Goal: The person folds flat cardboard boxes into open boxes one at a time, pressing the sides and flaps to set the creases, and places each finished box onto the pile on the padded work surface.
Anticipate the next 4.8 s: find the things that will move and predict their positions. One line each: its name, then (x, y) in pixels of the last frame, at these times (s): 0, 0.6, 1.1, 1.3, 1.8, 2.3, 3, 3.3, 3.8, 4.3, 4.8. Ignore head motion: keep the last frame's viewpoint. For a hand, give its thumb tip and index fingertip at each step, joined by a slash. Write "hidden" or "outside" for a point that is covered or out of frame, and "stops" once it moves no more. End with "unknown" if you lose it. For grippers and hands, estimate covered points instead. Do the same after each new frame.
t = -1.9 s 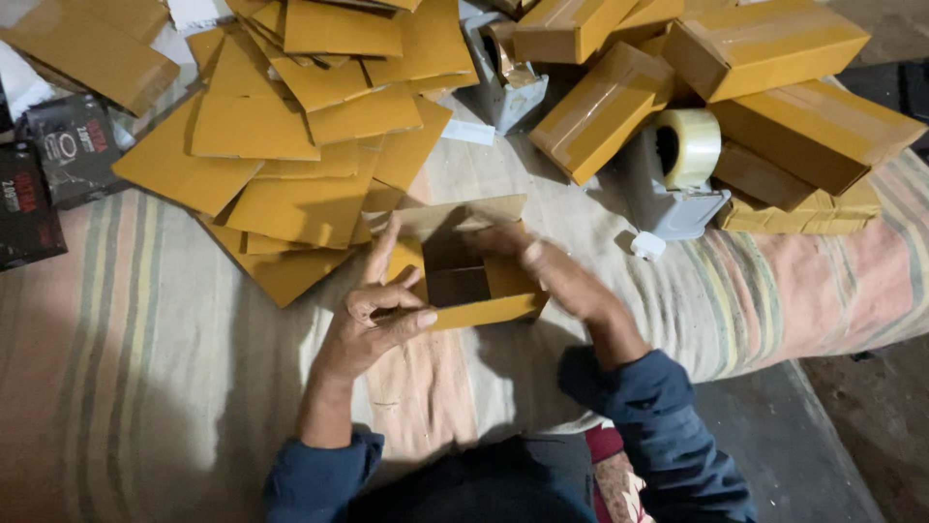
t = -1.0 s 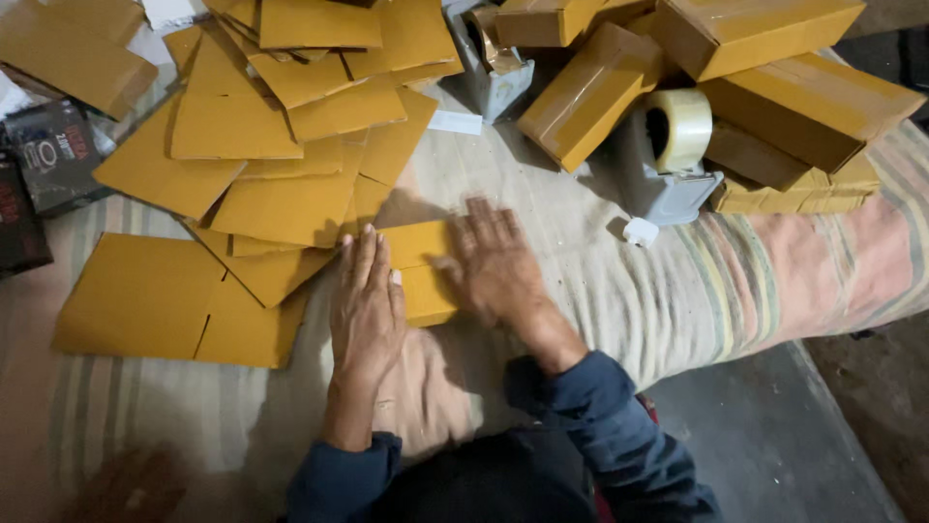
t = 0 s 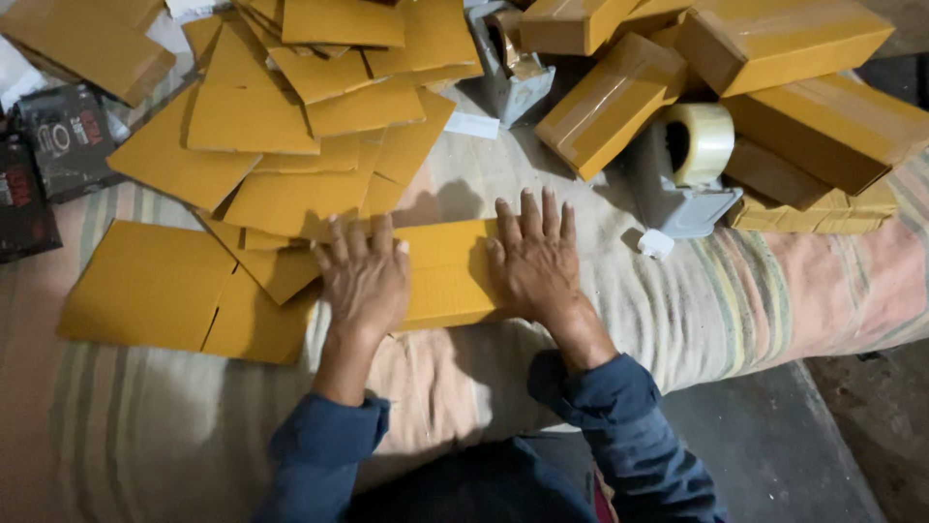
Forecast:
left hand: (405, 244)/(379, 212) (435, 223)/(423, 214) (444, 266)/(436, 229) (425, 260)/(389, 214) (402, 274)/(399, 245) (416, 344)/(376, 250) (405, 309)/(392, 280) (399, 307)/(391, 275) (393, 318)/(366, 265) (401, 300)/(393, 250) (399, 275)/(389, 266)
right hand: (485, 242)/(501, 200) (455, 231)/(472, 220) (459, 247)/(480, 209) (463, 292)/(482, 233) (508, 263)/(537, 207) (501, 347)/(517, 259) (521, 288)/(521, 235) (519, 291)/(528, 236) (462, 274)/(465, 225) (491, 240)/(489, 243) (425, 283)/(450, 234)

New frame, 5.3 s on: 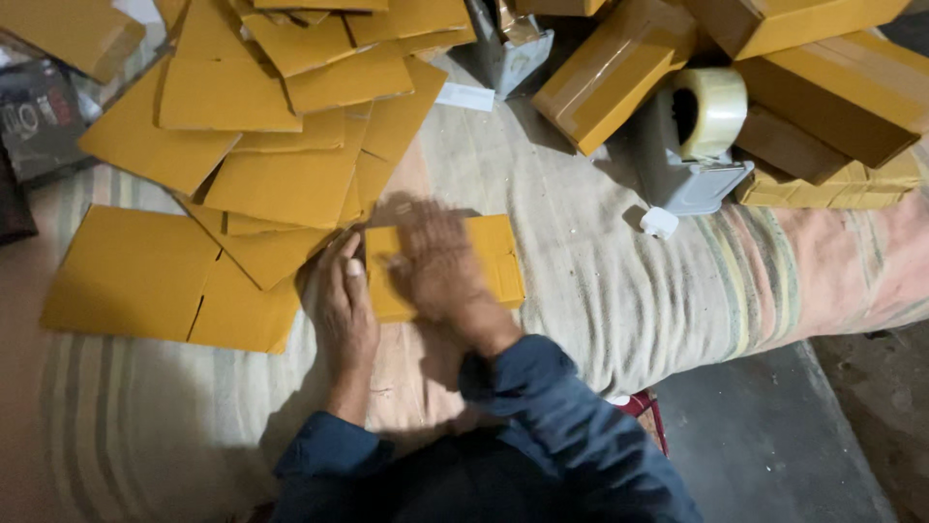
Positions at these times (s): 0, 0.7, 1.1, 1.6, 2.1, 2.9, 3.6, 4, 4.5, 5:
left hand: (351, 260)/(354, 235) (471, 218)/(457, 218) (436, 326)/(422, 247) (421, 329)/(406, 246) (431, 306)/(405, 247) (397, 227)/(397, 222) (424, 216)/(411, 217) (419, 219)/(410, 220) (427, 227)/(411, 226) (424, 308)/(418, 256)
right hand: (391, 259)/(407, 207) (494, 235)/(500, 213) (463, 262)/(478, 216) (471, 315)/(478, 239) (478, 298)/(494, 235) (413, 247)/(419, 235) (457, 222)/(469, 220) (433, 232)/(439, 225) (440, 234)/(455, 220) (417, 332)/(427, 249)

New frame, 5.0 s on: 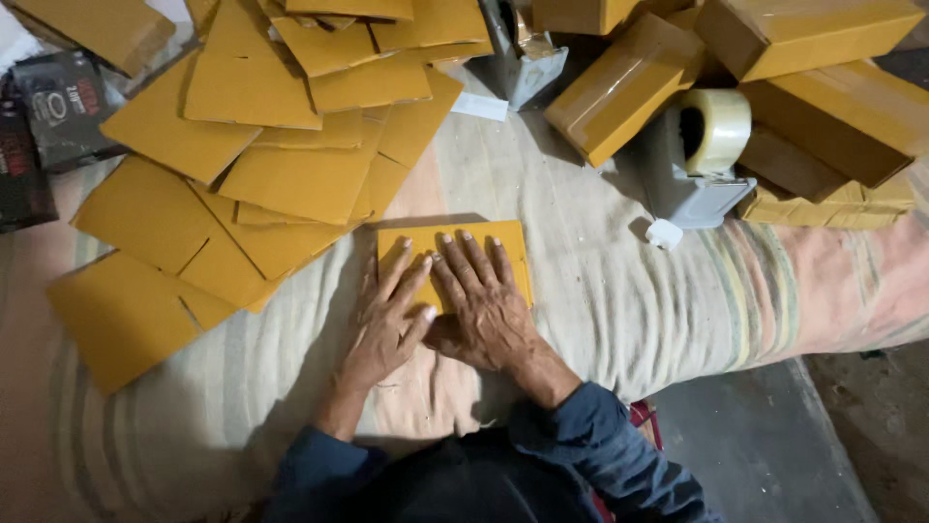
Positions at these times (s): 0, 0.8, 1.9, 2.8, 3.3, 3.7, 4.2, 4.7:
yellow cardboard box: (453, 267) (450, 268) (450, 261) (455, 266) (461, 281) (414, 241) hidden hidden
yellow cardboard box: (271, 237) (271, 237) (271, 237) (271, 237) (271, 237) (271, 237) (271, 237) (208, 317)
left hand: (430, 310)/(427, 258) (441, 323)/(430, 255) (428, 247)/(424, 218) (427, 240)/(398, 218) (416, 266)/(385, 230) (334, 259)/(356, 234) (292, 223)/(341, 214) (182, 399)/(207, 392)
right hand: (422, 333)/(436, 252) (459, 304)/(455, 244) (438, 241)/(434, 219) (480, 233)/(490, 216) (503, 278)/(534, 226) (475, 253)/(486, 214) (370, 409)/(350, 375) (465, 301)/(452, 278)

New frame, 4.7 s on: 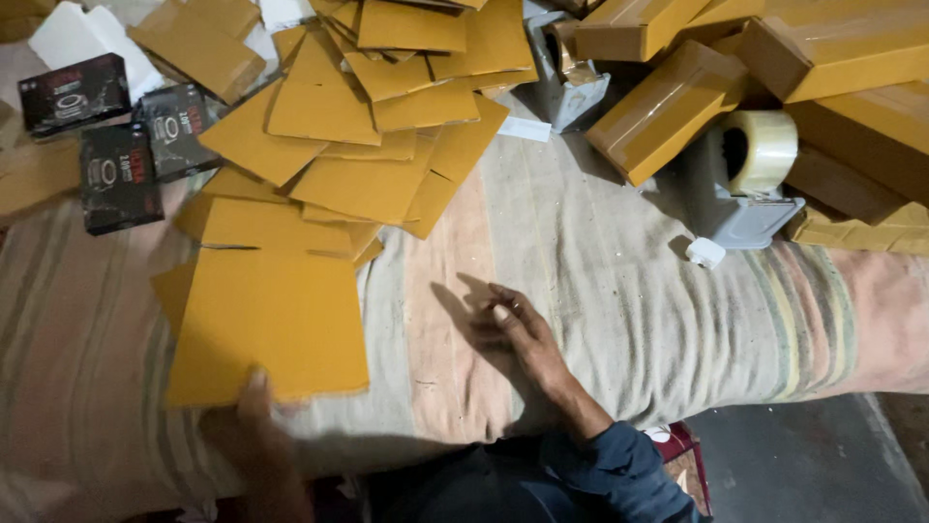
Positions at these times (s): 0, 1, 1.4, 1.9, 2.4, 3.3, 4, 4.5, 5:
yellow cardboard box: (271, 305) (477, 251) (507, 286) (498, 275) (502, 267) (495, 268) (489, 264) stops
left hand: (244, 378)/(265, 375) (382, 278)/(390, 226) (489, 322)/(454, 250) (490, 330)/(438, 302) (483, 328)/(441, 289) (471, 274)/(422, 215) (448, 260)/(452, 237) (421, 261)/(426, 227) (502, 236)/(502, 220)
right hand: (501, 313)/(490, 291) (574, 264)/(563, 214) (600, 247)/(596, 206) (581, 277)/(585, 217) (515, 283)/(531, 218) (544, 253)/(569, 210) (550, 242)/(564, 209) (447, 254)/(456, 210) (518, 236)/(526, 221)

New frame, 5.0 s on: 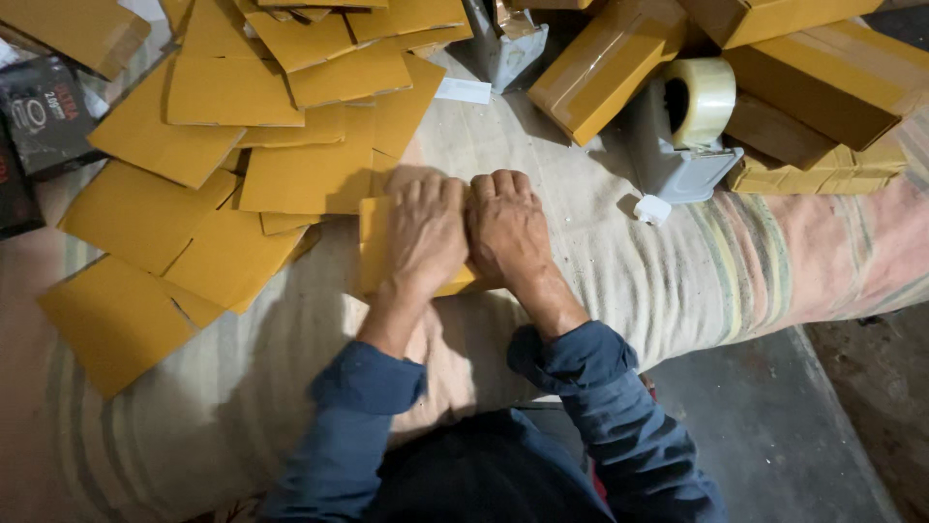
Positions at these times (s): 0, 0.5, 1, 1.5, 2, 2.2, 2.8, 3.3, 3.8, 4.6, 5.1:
left hand: (451, 208)/(450, 191) (442, 198)/(436, 191) (400, 196)/(386, 200) (420, 213)/(405, 200) (412, 211)/(401, 211) (406, 211)/(397, 206) (404, 218)/(399, 190) (415, 211)/(416, 183) (416, 302)/(393, 229) (433, 269)/(436, 213) (438, 239)/(405, 197)
right hand: (467, 208)/(475, 191) (470, 216)/(478, 195) (479, 214)/(482, 192) (469, 210)/(477, 190) (475, 192)/(482, 188) (440, 200)/(449, 190) (422, 209)/(428, 196) (440, 277)/(448, 199) (467, 296)/(480, 187) (464, 260)/(453, 199) (474, 261)/(496, 195)

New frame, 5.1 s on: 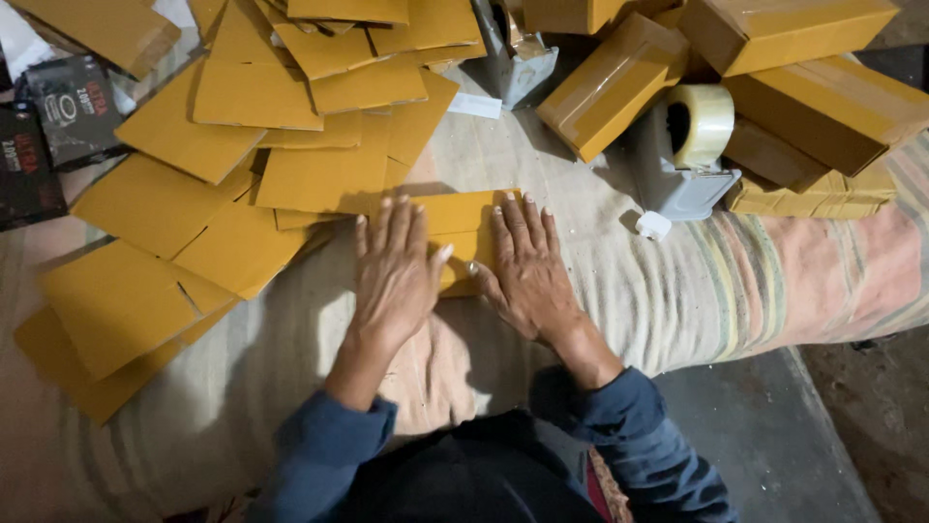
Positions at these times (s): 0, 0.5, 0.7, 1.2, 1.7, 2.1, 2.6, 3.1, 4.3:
yellow cardboard box: (450, 244) (442, 247) (441, 248) (447, 250) (445, 254) (446, 252) (450, 253) (446, 255) (445, 265)
left hand: (444, 246)/(413, 204) (434, 250)/(403, 203) (428, 250)/(401, 205) (437, 212)/(420, 211) (438, 212)/(426, 210) (423, 203)/(409, 196) (428, 218)/(427, 198) (433, 212)/(419, 212) (396, 314)/(330, 236)
right hand: (478, 268)/(502, 206) (453, 232)/(472, 187) (468, 216)/(478, 191) (470, 217)/(485, 204) (449, 216)/(460, 203) (474, 205)/(488, 204) (454, 220)/(460, 204) (457, 217)/(471, 205) (508, 340)/(505, 291)

